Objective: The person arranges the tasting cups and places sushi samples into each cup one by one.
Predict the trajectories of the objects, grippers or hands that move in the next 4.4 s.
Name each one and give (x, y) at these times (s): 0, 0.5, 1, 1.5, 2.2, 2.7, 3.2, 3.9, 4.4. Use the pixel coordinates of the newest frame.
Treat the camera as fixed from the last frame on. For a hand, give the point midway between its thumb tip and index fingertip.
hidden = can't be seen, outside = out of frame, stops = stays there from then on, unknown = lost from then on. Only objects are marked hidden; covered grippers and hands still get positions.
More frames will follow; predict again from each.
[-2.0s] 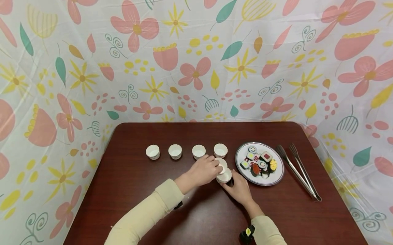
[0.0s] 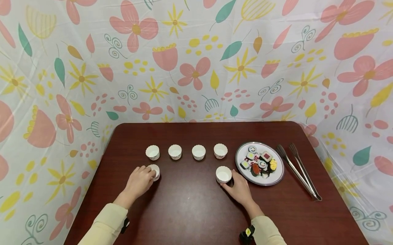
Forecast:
left hand: (158, 177) (154, 180) (157, 177) (174, 171) (201, 169) (219, 174) (227, 178) (229, 179) (230, 178)

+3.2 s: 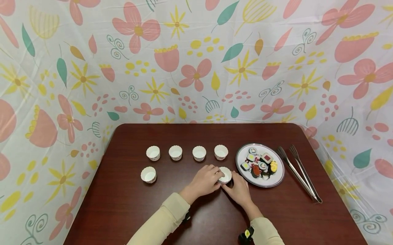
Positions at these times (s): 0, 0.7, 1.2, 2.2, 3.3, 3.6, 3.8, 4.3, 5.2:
white paper tasting cup: (224, 175) (224, 175) (224, 175) (217, 168) (177, 170) (175, 172) stops
left hand: (227, 179) (229, 180) (230, 179) (222, 174) (184, 174) (181, 176) (180, 177) (184, 174) (221, 174)

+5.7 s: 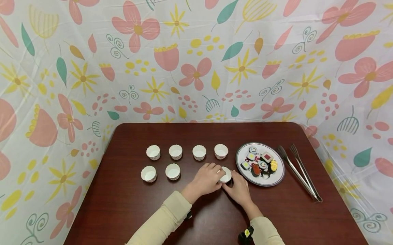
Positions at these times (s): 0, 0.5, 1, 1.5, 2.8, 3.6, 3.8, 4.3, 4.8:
white paper tasting cup: (224, 175) (224, 175) (224, 175) (224, 175) (222, 168) (208, 168) (206, 169) (202, 172) (201, 174)
left hand: (229, 177) (229, 179) (229, 181) (230, 180) (226, 174) (214, 172) (212, 173) (208, 176) (207, 178)

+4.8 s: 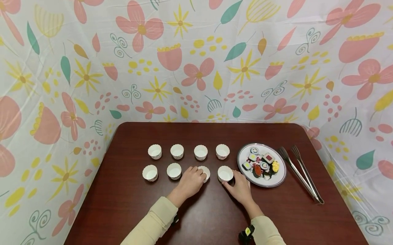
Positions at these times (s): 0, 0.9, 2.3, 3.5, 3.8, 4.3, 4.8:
left hand: (209, 178) (209, 179) (174, 155) (163, 149) stops
right hand: (233, 177) (233, 176) (243, 174) (259, 170) (268, 167) (283, 167) (305, 167)

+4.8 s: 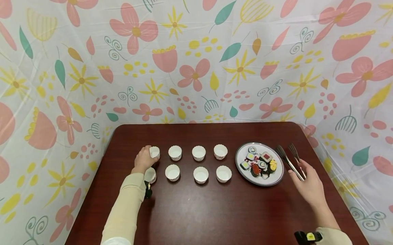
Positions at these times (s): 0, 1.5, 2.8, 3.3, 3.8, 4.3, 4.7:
metal tongs: (298, 170) (298, 171) (301, 168) (304, 165) (293, 159) (279, 156) (272, 155)
right hand: (302, 165) (308, 172) (310, 172) (313, 169) (304, 165) (291, 163) (285, 162)

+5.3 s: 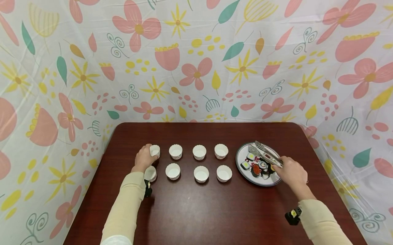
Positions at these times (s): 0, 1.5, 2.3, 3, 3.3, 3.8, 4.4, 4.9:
metal tongs: (269, 156) (270, 155) (263, 150) (249, 144) (242, 144) (230, 142) (212, 142) (199, 143)
small white sushi roll piece: (252, 149) (253, 148) (247, 142) (233, 138) (226, 138) (214, 136) (196, 137) (183, 140)
right hand: (283, 163) (283, 161) (277, 156) (264, 150) (256, 149) (243, 146) (226, 145) (212, 146)

